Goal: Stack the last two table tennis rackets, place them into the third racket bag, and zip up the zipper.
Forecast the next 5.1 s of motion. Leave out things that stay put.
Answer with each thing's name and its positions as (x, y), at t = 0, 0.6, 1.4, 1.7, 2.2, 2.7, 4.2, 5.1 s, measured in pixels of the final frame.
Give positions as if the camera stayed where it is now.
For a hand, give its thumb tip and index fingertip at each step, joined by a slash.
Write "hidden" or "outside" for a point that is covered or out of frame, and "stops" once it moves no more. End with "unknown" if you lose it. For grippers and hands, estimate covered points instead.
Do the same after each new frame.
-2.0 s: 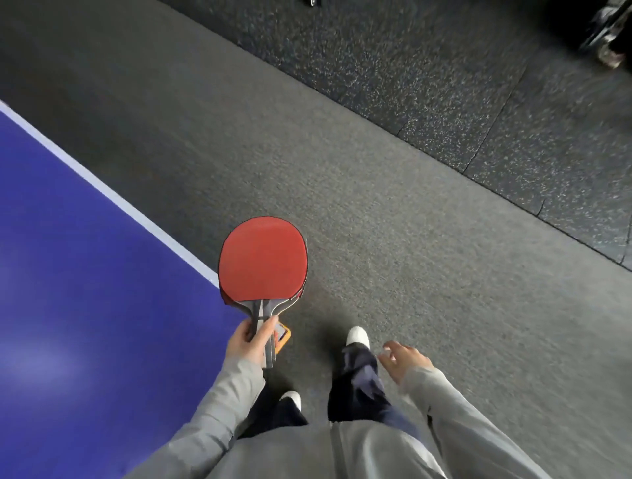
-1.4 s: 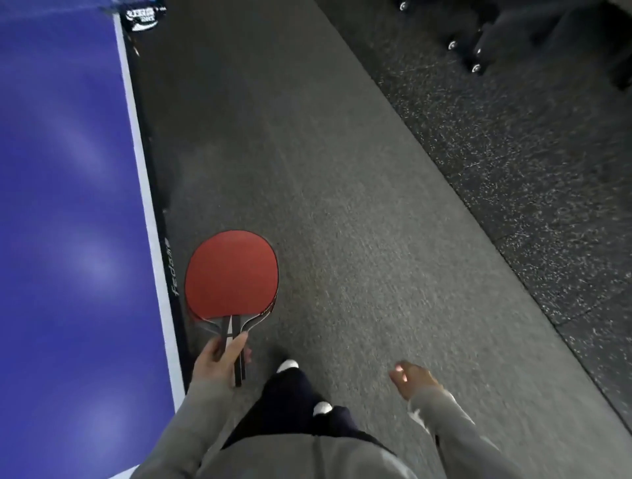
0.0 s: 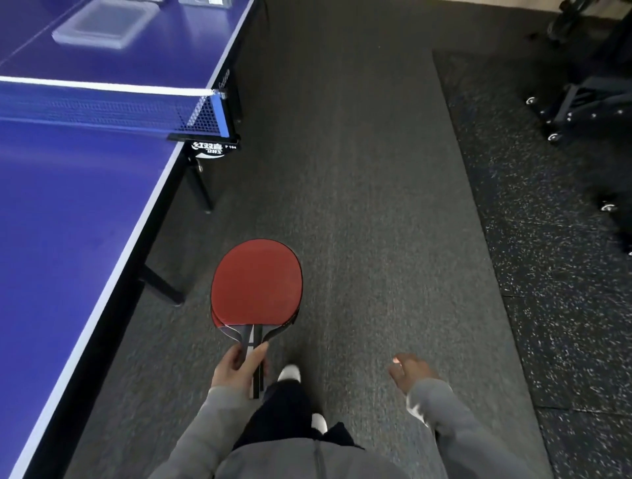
stacked pair of red table tennis rackets: (257, 298) (287, 158) (261, 81) (220, 62) (156, 78) (122, 86) (126, 101) (126, 99)
left hand: (267, 348)/(265, 353) (297, 182)/(295, 186) (281, 89)/(282, 91) (243, 54)/(245, 76) (183, 65)/(187, 79) (146, 73)/(151, 81) (154, 90)/(160, 103) (207, 7)/(182, 8)
right hand: (390, 365)/(393, 358) (384, 216)/(386, 220) (337, 105)/(339, 108) (292, 78)/(291, 80) (220, 60)/(213, 59) (184, 59)/(172, 58) (189, 68)/(173, 61) outside

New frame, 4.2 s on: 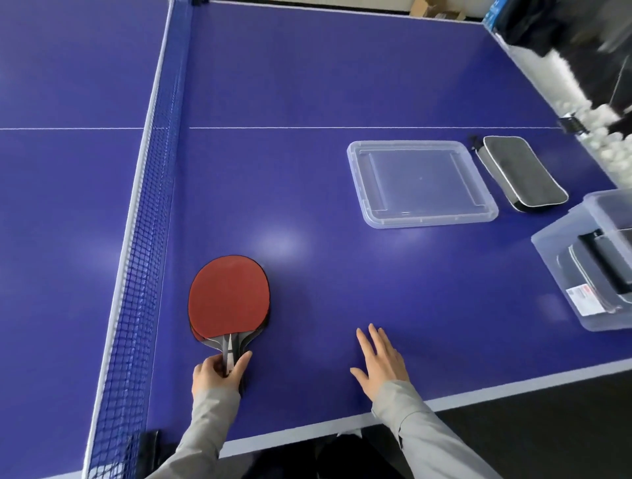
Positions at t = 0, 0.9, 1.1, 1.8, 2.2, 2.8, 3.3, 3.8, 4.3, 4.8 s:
gray zippered racket bag with white piping: (521, 172) (521, 172) (521, 172) (521, 172) (521, 172) (521, 172) (520, 168) (605, 124) (602, 178) (425, 274)
left hand: (248, 352)/(235, 367) (500, 371)/(461, 322) (563, 354)/(529, 304) outside/(599, 202) (622, 198)/(581, 190) (599, 189)/(574, 208) (595, 189)/(569, 207) (595, 186)/(572, 203) (553, 164)/(537, 173) (426, 261)/(399, 248)
right hand: (353, 362)/(359, 325) (578, 391)/(590, 356) outside outside outside (564, 170)/(565, 172) (545, 171)/(550, 162) outside outside (500, 245)/(497, 220)

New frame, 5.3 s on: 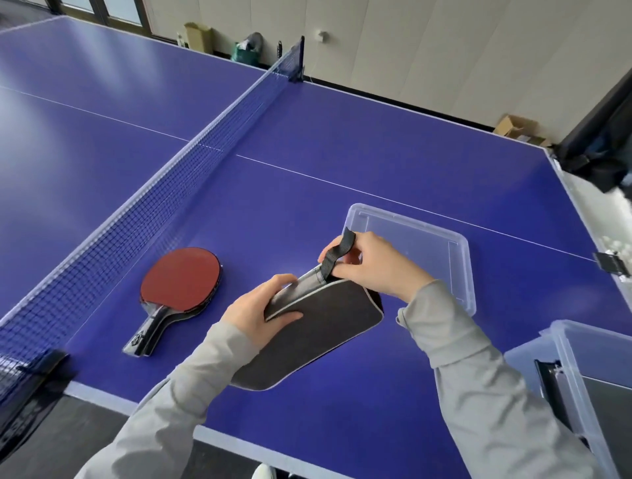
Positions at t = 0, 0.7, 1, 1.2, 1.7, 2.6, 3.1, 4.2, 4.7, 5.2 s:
gray zippered racket bag with white piping: (310, 328) (309, 333) (294, 318) (291, 320) (309, 308) (307, 310) (296, 297) (342, 334) (325, 348) (318, 353)
left hand: (302, 315)/(296, 282) (305, 313)/(301, 283) (274, 291)/(267, 264) (265, 280)/(260, 261) (273, 272)/(260, 263) (266, 305)/(242, 315) (264, 293)/(239, 299) (365, 341)/(350, 310) (243, 347)/(246, 316) (239, 343)/(237, 317)
right hand: (327, 265)/(322, 264) (374, 267)/(381, 267) (393, 278)/(392, 280) (387, 284)/(389, 284) (387, 328)/(386, 330) (368, 382)/(367, 385) (342, 360)/(341, 364) (353, 354)/(349, 345) (391, 372)/(397, 362) (389, 390)/(408, 386)

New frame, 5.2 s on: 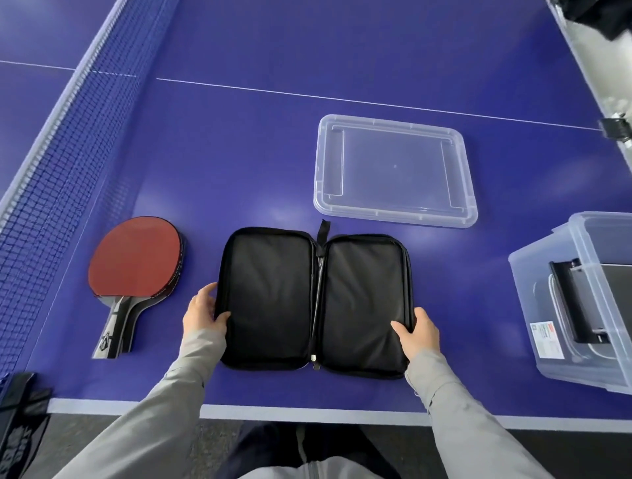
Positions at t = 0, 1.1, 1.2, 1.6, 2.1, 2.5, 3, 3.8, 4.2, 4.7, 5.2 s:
stacked pair of red table tennis rackets: (133, 272) (133, 272) (133, 273) (131, 270) (167, 270) (310, 270) (362, 285) (367, 286) (367, 286) (367, 286) hidden
gray zippered racket bag with white piping: (316, 302) (314, 302) (314, 302) (314, 302) (314, 302) (314, 302) (314, 302) (314, 302) (311, 298) (363, 307) (366, 298)
left hand: (226, 314)/(217, 286) (143, 327)/(105, 315) (146, 328)/(112, 319) (135, 328)/(124, 332) (175, 327)/(167, 338) (316, 327)/(302, 325) (366, 335)/(347, 328) (333, 327)/(307, 320) (245, 339)/(222, 336) (329, 367)/(329, 327) (408, 382)/(413, 355)
right hand: (396, 321)/(414, 311) (386, 341)/(407, 315) (387, 342)/(407, 315) (390, 344)/(412, 316) (393, 338)/(412, 309) (406, 338)/(418, 303) (407, 343)/(416, 308) (410, 344)/(416, 312) (410, 342)/(416, 310) (410, 334)/(417, 304) (400, 299)/(414, 296)

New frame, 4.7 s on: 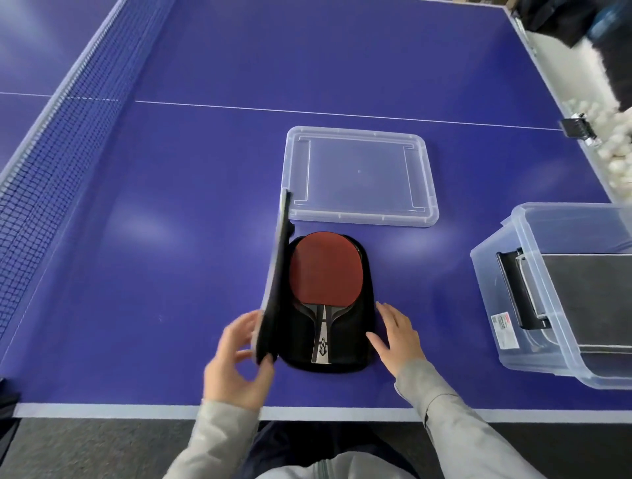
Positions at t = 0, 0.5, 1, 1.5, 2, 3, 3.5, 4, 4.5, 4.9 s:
gray zippered racket bag with white piping: (308, 299) (325, 296) (325, 301) (334, 303) (338, 304) (316, 263) (301, 263) (307, 268) (305, 270) (314, 279)
left hand: (269, 356)/(265, 316) (359, 373)/(364, 347) (297, 281)/(280, 283) (317, 287)/(297, 290) (330, 289)/(307, 285) (302, 262)/(283, 278) (286, 264)/(269, 279) (284, 266)/(266, 269) (277, 268)/(262, 259) (290, 276)/(272, 251)
right hand: (369, 329)/(377, 300) (355, 294)/(370, 291) (368, 301)/(374, 296) (381, 302)/(380, 295) (389, 299)/(388, 289) (332, 335)/(352, 339) (345, 335)/(344, 342) (394, 310)/(394, 316) (396, 278)/(399, 280) (380, 270)/(380, 267)

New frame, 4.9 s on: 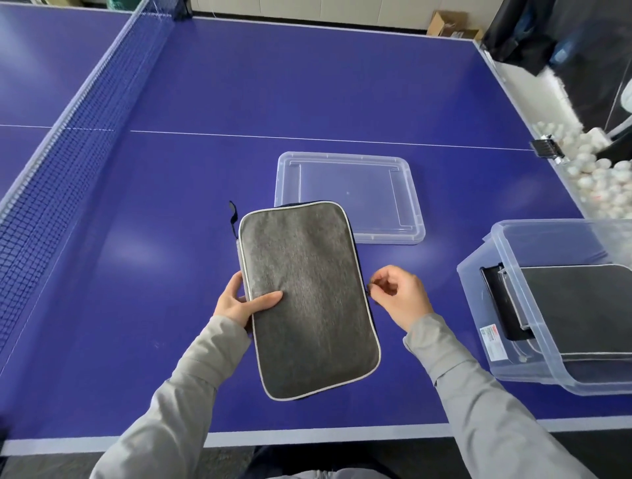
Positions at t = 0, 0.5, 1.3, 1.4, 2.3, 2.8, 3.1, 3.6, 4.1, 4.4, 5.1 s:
gray zippered racket bag with white piping: (309, 299) (309, 323) (300, 321) (299, 325) (271, 270) (289, 261) (314, 275) (340, 304) (399, 352) (544, 421) outside
left hand: (286, 299)/(267, 274) (293, 331)/(284, 281) (298, 325)/(301, 271) (299, 327)/(296, 272) (257, 279)/(240, 279) (262, 300)/(254, 275) (183, 248)/(212, 248) (271, 301)/(277, 264) (329, 367)/(313, 302) (485, 444)/(428, 347) outside/(629, 335)
right hand: (372, 289)/(371, 286) (391, 258)/(391, 255) (349, 254)/(348, 255) (341, 250)/(342, 251) (322, 292)/(350, 280) (349, 291)/(375, 270) (375, 300)/(399, 275) (415, 324)/(436, 300) (485, 363)/(506, 337) outside outside

